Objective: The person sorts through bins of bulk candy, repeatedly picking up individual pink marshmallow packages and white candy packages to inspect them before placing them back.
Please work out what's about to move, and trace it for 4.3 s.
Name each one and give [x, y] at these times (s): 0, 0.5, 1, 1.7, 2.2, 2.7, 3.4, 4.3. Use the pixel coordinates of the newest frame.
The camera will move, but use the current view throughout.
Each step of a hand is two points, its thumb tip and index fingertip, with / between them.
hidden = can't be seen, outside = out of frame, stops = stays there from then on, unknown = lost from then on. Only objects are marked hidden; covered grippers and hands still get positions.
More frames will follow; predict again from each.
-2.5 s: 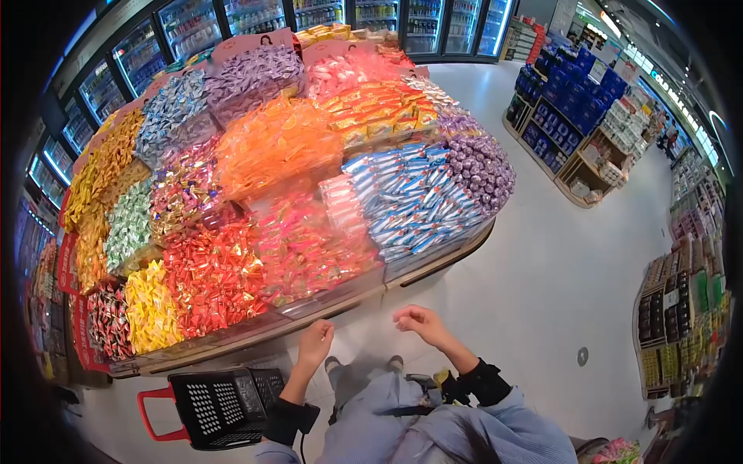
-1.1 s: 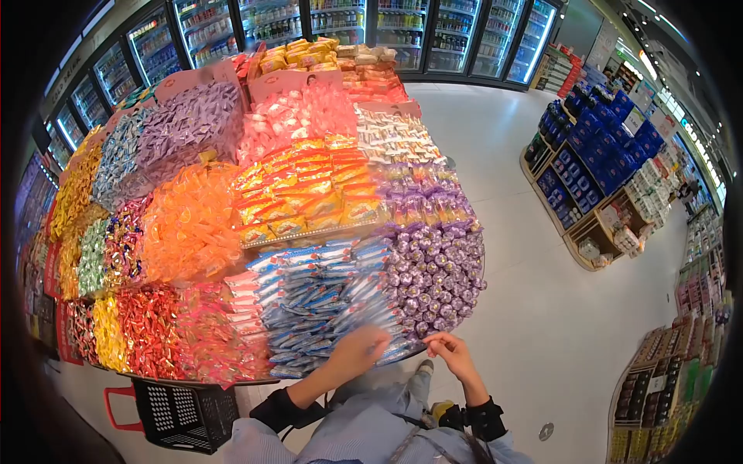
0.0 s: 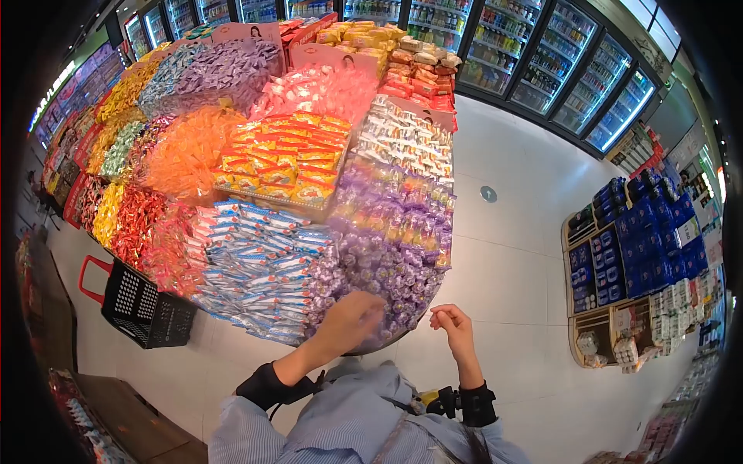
left hand: [379, 315]/[381, 304] [485, 273]/[482, 263] [478, 233]/[474, 225] [444, 170]/[437, 166] [437, 154]/[431, 152] [439, 146]/[434, 146] [469, 104]/[463, 99] [538, 72]/[536, 68]
right hand: [440, 312]/[433, 312] [525, 275]/[520, 275] [518, 228]/[514, 231] [470, 151]/[467, 155] [461, 115]/[458, 118] [453, 110]/[451, 113] [468, 76]/[462, 78] [508, 38]/[506, 35]

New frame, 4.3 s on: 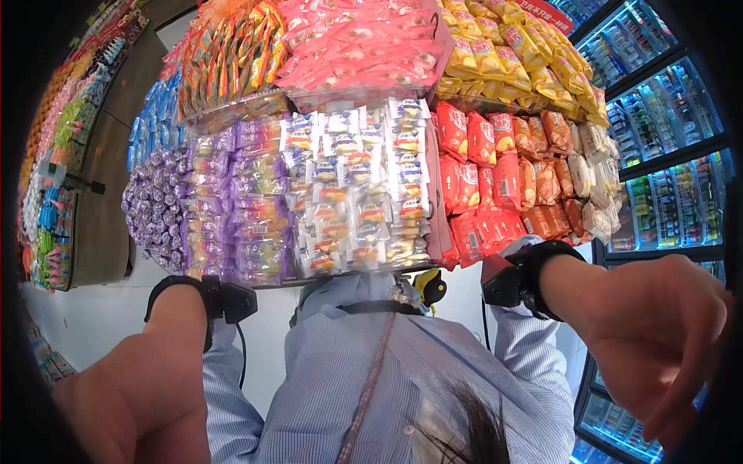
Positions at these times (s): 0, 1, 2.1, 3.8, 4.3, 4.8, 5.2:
right hand: [666, 401]/[688, 382] [457, 85]/[448, 76] [423, 77]/[423, 63] unknown

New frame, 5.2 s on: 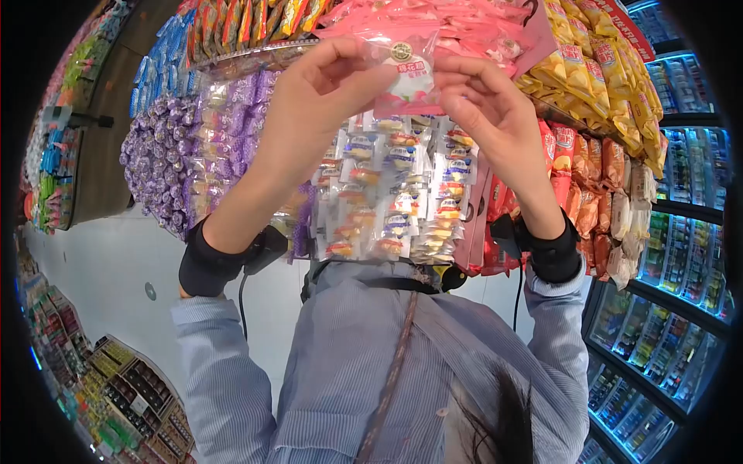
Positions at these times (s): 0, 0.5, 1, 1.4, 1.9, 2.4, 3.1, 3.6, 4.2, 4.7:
pink marshmallow packet: [405, 74] [396, 97] [400, 108] [422, 111] [456, 25] outside outside hidden hidden hidden
left hand: [382, 76]/[380, 62] [371, 101]/[370, 82] [376, 116]/[380, 98] [394, 118]/[401, 98] outside [411, 13]/[427, 1] [408, 14]/[429, 3] [421, 5]/outside [460, 5]/[469, 8] outside
right hand: [443, 101]/[438, 68] [424, 129]/[421, 97] [415, 138]/[418, 99] [418, 127]/[417, 106] outside outside outside outside [474, 110]/[470, 94] [494, 122]/[491, 109]

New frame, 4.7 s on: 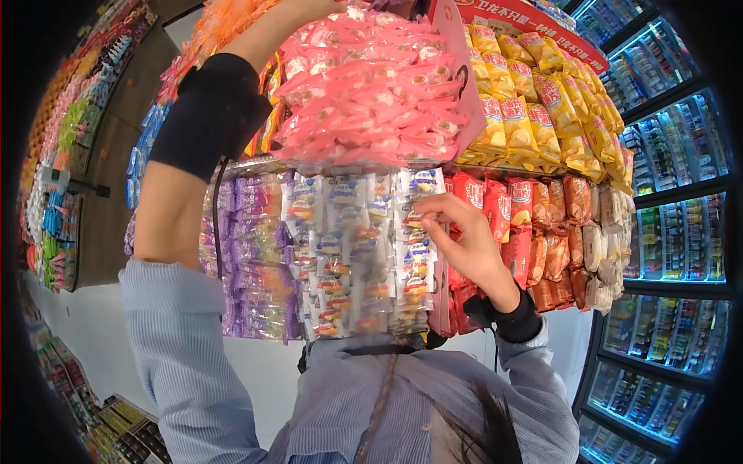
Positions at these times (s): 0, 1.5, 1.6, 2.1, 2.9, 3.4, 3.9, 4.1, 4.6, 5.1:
pink marshmallow packet: hidden [372, 235] [375, 233] [408, 220] [295, 100] [299, 111] hidden hidden hidden hidden
left hand: [341, 9]/[332, 5] [361, 221]/[358, 214] [360, 222]/[361, 211] [338, 209]/[332, 183] [314, 148]/[304, 121] [313, 152]/[307, 125] [313, 150]/[307, 120] [305, 145]/[298, 115] [301, 11]/[305, 6] outside
right hand: [428, 222]/[424, 209] [392, 247]/[389, 216] [394, 242]/[387, 213] [414, 227]/[386, 200] [311, 95]/[299, 77] [312, 111]/[308, 102] [314, 114]/[311, 108] [336, 139]/[325, 119] [386, 236]/[373, 216] [404, 224]/[393, 209]

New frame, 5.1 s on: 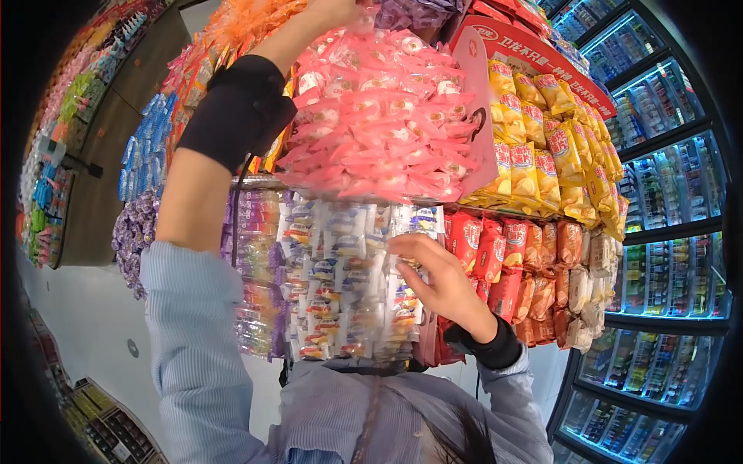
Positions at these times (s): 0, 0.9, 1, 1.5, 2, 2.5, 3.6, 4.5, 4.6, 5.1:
pink marshmallow packet: [365, 20] [382, 268] [382, 268] [411, 247] [477, 61] [458, 86] hidden hidden hidden hidden
pink marshmallow packet: hidden hidden hidden hidden hidden hidden hidden [368, 255] [365, 269] [367, 291]
left hand: [368, 9]/[363, 7] [343, 262]/[354, 255] [343, 265]/[354, 256] [376, 237]/[382, 225] [440, 99]/[442, 84] [444, 122]/[452, 110] [405, 48]/[421, 39] [348, 259]/[370, 240] [347, 269]/[367, 253] [353, 304]/[366, 277]
right hand: [405, 267]/[396, 251] [391, 287]/[393, 237] [390, 289]/[391, 237] [422, 253]/[416, 232] [481, 66]/[486, 47] [463, 89]/[459, 78] [429, 269]/[424, 251] [403, 263]/[402, 228] [393, 270]/[390, 235] [383, 273]/[383, 269]

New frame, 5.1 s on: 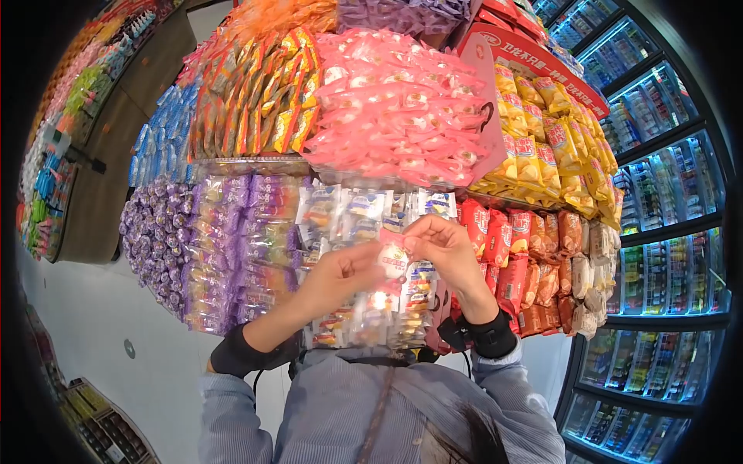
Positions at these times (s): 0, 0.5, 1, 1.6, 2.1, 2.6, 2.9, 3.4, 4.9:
pink marshmallow packet: [394, 260] [393, 257] [395, 258] [405, 253] [465, 167] [411, 130] [401, 117] hidden hidden
left hand: [381, 271]/[391, 248] [379, 270]/[386, 248] [379, 269]/[387, 246] [392, 265]/[397, 240] [387, 141]/[391, 120] [392, 117]/[399, 103] [393, 112]/[399, 100] [386, 123]/[388, 115] [398, 156]/[393, 150]
right hand: [409, 241]/[408, 239] [410, 239]/[408, 237] [399, 256]/[394, 240] [411, 249]/[406, 234] [472, 182]/[482, 162] [416, 142]/[414, 128] [399, 142]/[392, 132] [409, 159]/[405, 151] [434, 228]/[425, 202]

